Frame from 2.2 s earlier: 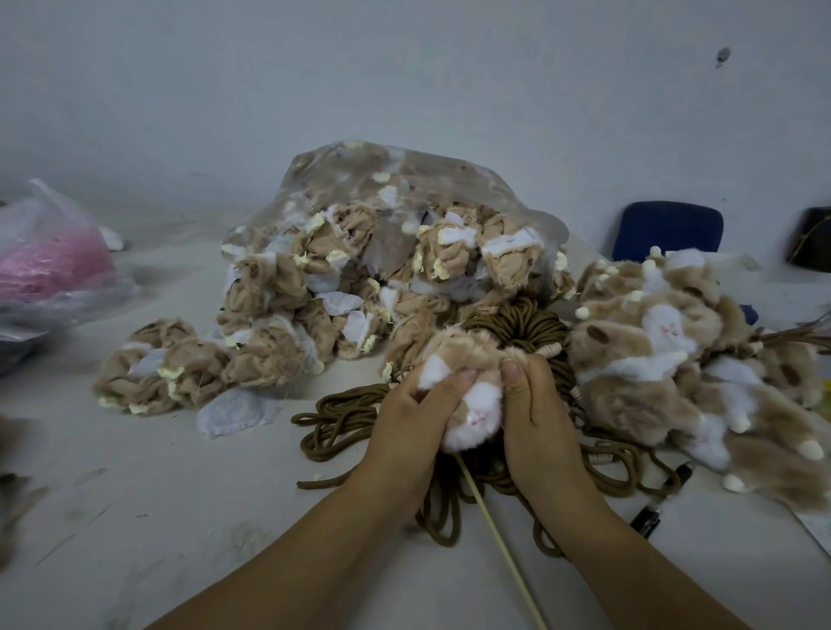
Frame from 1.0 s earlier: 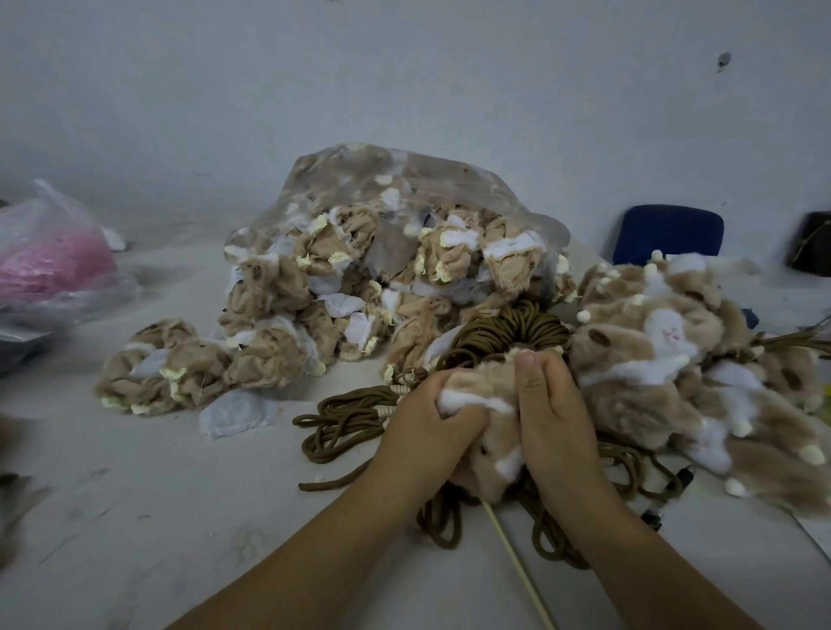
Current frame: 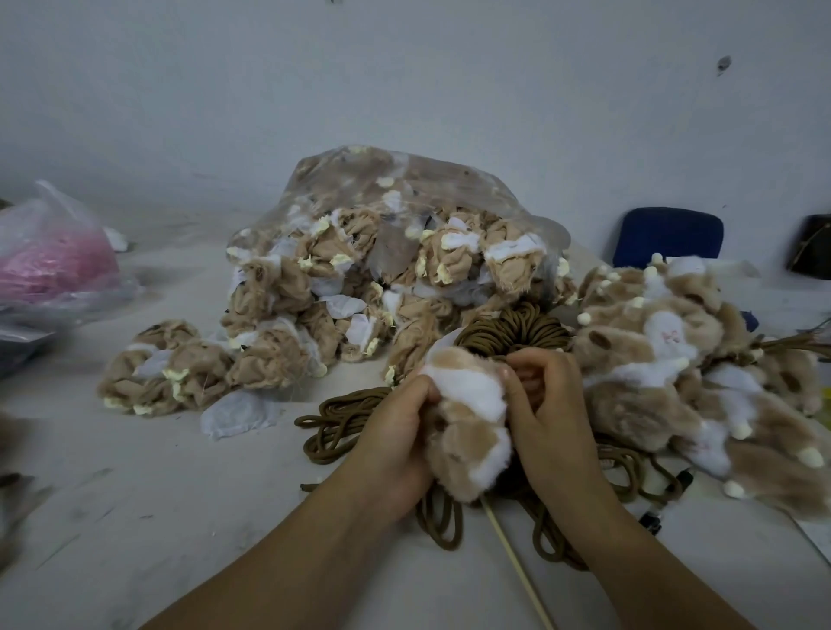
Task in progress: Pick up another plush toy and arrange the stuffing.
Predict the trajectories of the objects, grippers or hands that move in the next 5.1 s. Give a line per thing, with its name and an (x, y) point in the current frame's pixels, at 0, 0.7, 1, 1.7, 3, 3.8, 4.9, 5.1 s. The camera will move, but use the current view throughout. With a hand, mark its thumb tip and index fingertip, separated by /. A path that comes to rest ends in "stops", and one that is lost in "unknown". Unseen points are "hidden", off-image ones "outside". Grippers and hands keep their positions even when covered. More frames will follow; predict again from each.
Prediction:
tan and white plush toy: (466, 423) (465, 434) (479, 439) (475, 421) (459, 434) (453, 434) (453, 433) (446, 437)
left hand: (451, 389)/(471, 372) (474, 375)/(478, 380) (511, 418)/(498, 373) (468, 404)/(483, 375) (472, 397)/(461, 370) (444, 392)/(450, 389) (453, 384)/(452, 381) (447, 381)/(449, 384)
right hand: (504, 364)/(502, 371) (464, 413)/(471, 388) (479, 395)/(476, 376) (490, 387)/(485, 378) (470, 400)/(487, 419) (486, 416)/(485, 429) (474, 411)/(461, 390) (470, 412)/(463, 399)

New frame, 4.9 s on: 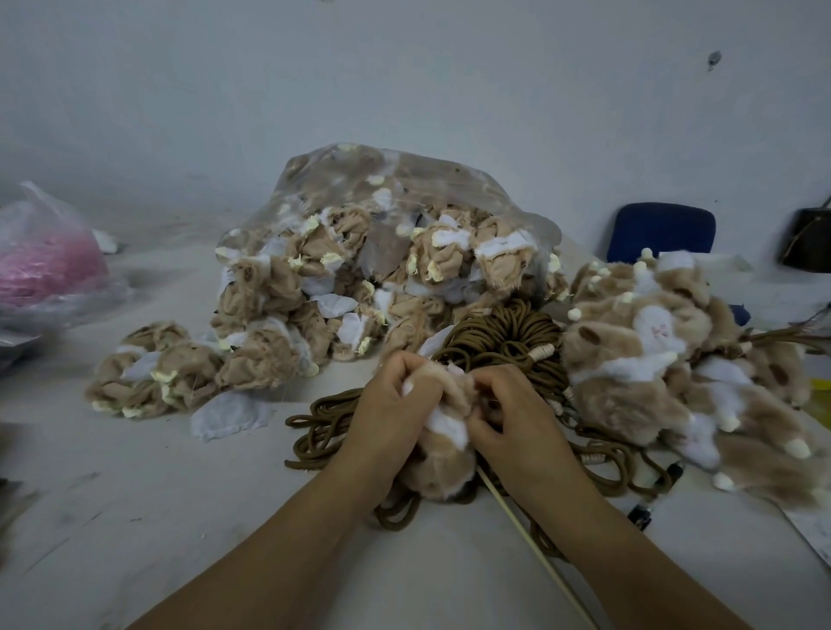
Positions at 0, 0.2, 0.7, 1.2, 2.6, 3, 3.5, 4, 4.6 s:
tan and white plush toy: (443, 430) (436, 435) (445, 433) (468, 424) (469, 433) (456, 431) (449, 419) (464, 412) (466, 419)
left hand: (442, 381)/(441, 379) (436, 378)/(438, 382) (437, 374)/(440, 375) (451, 360)/(452, 368) (467, 402)/(462, 396) (443, 383)/(460, 380) (444, 371)/(463, 378) (438, 374)/(447, 376) (442, 368)/(451, 388)
right hand: (464, 408)/(451, 387) (460, 409)/(452, 396) (469, 409)/(464, 415) (488, 384)/(468, 373) (489, 389)/(479, 396) (484, 390)/(454, 397) (494, 362)/(462, 373) (487, 372)/(478, 374) (507, 367)/(494, 381)

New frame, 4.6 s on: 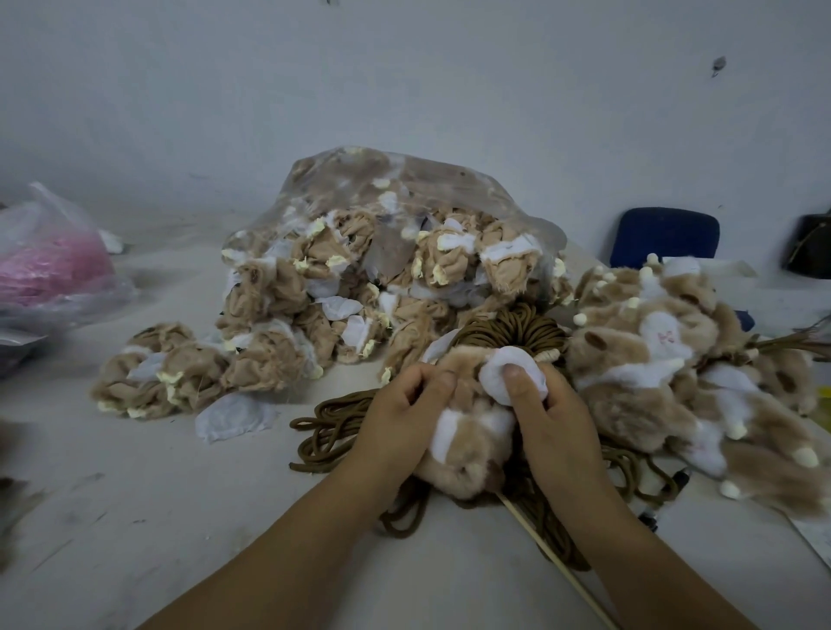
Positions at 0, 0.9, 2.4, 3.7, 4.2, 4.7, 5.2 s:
tan and white plush toy: (471, 423) (468, 455) (482, 478) (475, 469) (477, 461) stops
left hand: (448, 371)/(457, 392) (479, 386)/(474, 371) (473, 395)/(475, 401) (455, 393)/(444, 397) (476, 396)/(468, 397) (461, 397)/(452, 403) (485, 416)/(469, 403)
right hand: (513, 371)/(500, 385) (469, 392)/(481, 381) (493, 390)/(472, 384) (471, 391)/(466, 382) (475, 397)/(476, 394) (470, 401)/(478, 405) (481, 390)/(487, 404)

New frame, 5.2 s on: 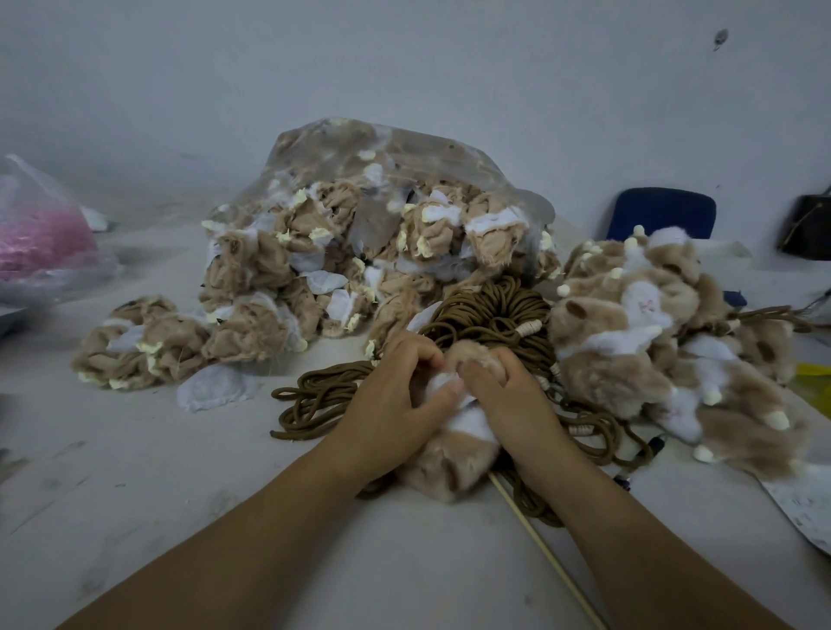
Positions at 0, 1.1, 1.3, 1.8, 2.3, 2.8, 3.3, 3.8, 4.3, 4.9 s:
tan and white plush toy: (460, 423) (446, 413) (453, 403) (416, 384) (417, 389) (418, 379) (418, 394) (432, 401) (461, 408) (458, 419)
left hand: (462, 382)/(446, 370) (433, 355)/(436, 349) (444, 351)/(453, 337) (399, 328)/(408, 326) (399, 331)/(407, 321) (398, 335)/(411, 321) (400, 336)/(395, 342) (415, 334)/(406, 348) (447, 357)/(429, 355) (439, 349)/(437, 360)
right hand: (460, 359)/(466, 373) (458, 350)/(450, 356) (466, 348)/(450, 346) (435, 329)/(426, 344) (445, 363)/(421, 355) (441, 356)/(415, 345) (439, 341)/(412, 351) (438, 356)/(459, 360) (467, 351)/(467, 361) (486, 359)/(482, 354)

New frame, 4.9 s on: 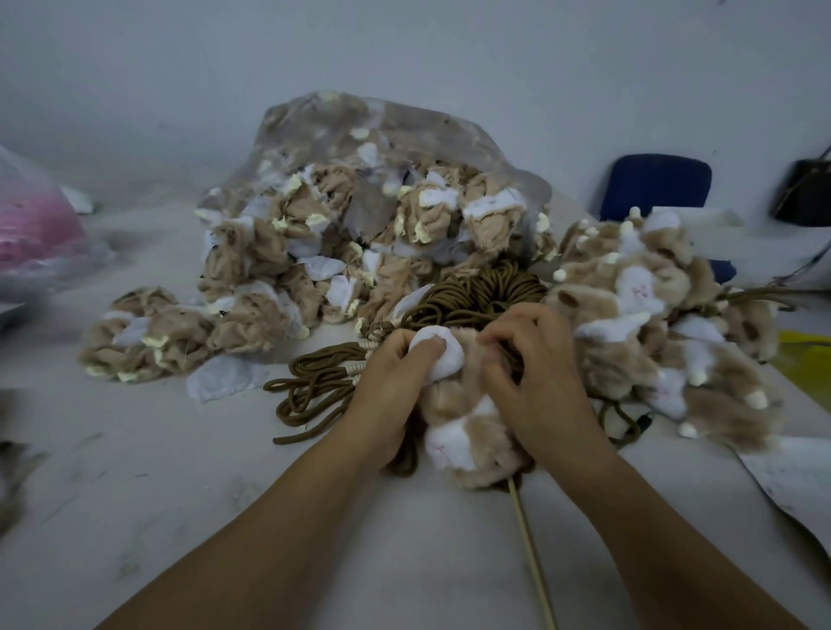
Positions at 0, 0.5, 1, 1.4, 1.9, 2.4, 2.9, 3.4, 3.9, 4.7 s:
tan and white plush toy: (461, 407) (457, 378) (462, 386) (452, 388) (481, 394) (466, 394) (473, 400) (447, 392) (473, 376) (460, 410)
left hand: (441, 340)/(440, 349) (431, 354)/(457, 351) (446, 378)/(458, 367) (446, 362)/(429, 360) (471, 384)/(472, 350) (457, 373)/(458, 361) (462, 372)/(460, 381) (442, 361)/(423, 363) (462, 356)/(451, 323) (436, 352)/(447, 363)
right hand: (487, 350)/(483, 345) (461, 360)/(466, 364) (471, 368)/(482, 372) (452, 373)/(470, 387) (480, 352)/(484, 369) (458, 373)/(470, 383) (464, 364)/(478, 379) (449, 375)/(458, 389) (509, 321)/(478, 320) (479, 356)/(461, 356)

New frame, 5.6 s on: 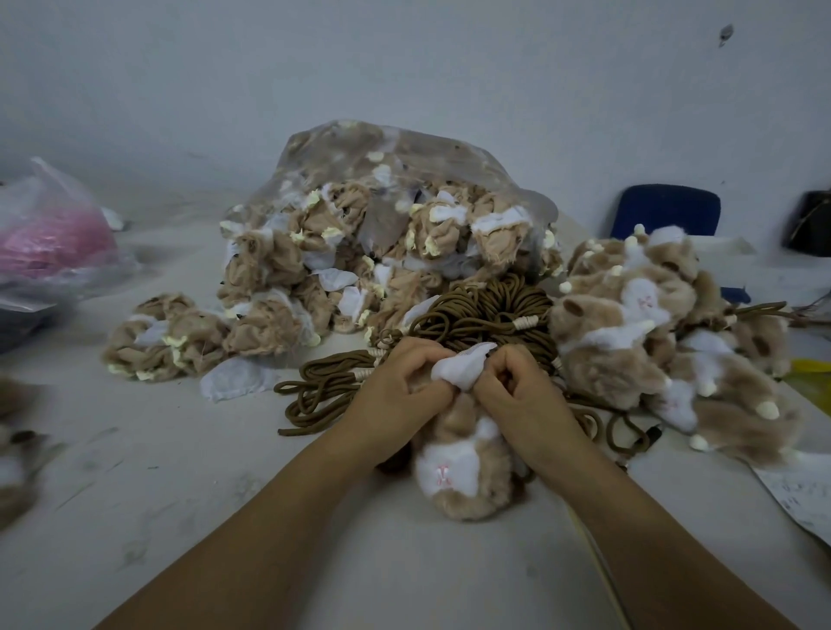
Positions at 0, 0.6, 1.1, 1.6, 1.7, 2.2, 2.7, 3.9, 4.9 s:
tan and white plush toy: (462, 435) (463, 443) (463, 453) (456, 450) (454, 449) (461, 445) (467, 436) (458, 429) (467, 412)
left hand: (452, 381)/(463, 366) (451, 369)/(462, 389) (454, 362)/(482, 374) (450, 380)/(464, 359) (450, 378)/(464, 357) (463, 380)/(465, 363) (467, 368)/(456, 333) (455, 354)/(453, 358) (450, 355)/(441, 356)
right hand: (469, 367)/(486, 385) (466, 378)/(481, 387) (461, 380)/(477, 391) (457, 391)/(469, 396) (455, 391)/(469, 396) (465, 378)/(478, 390) (474, 365)/(480, 379) (473, 347)/(478, 375) (471, 363)/(482, 340)

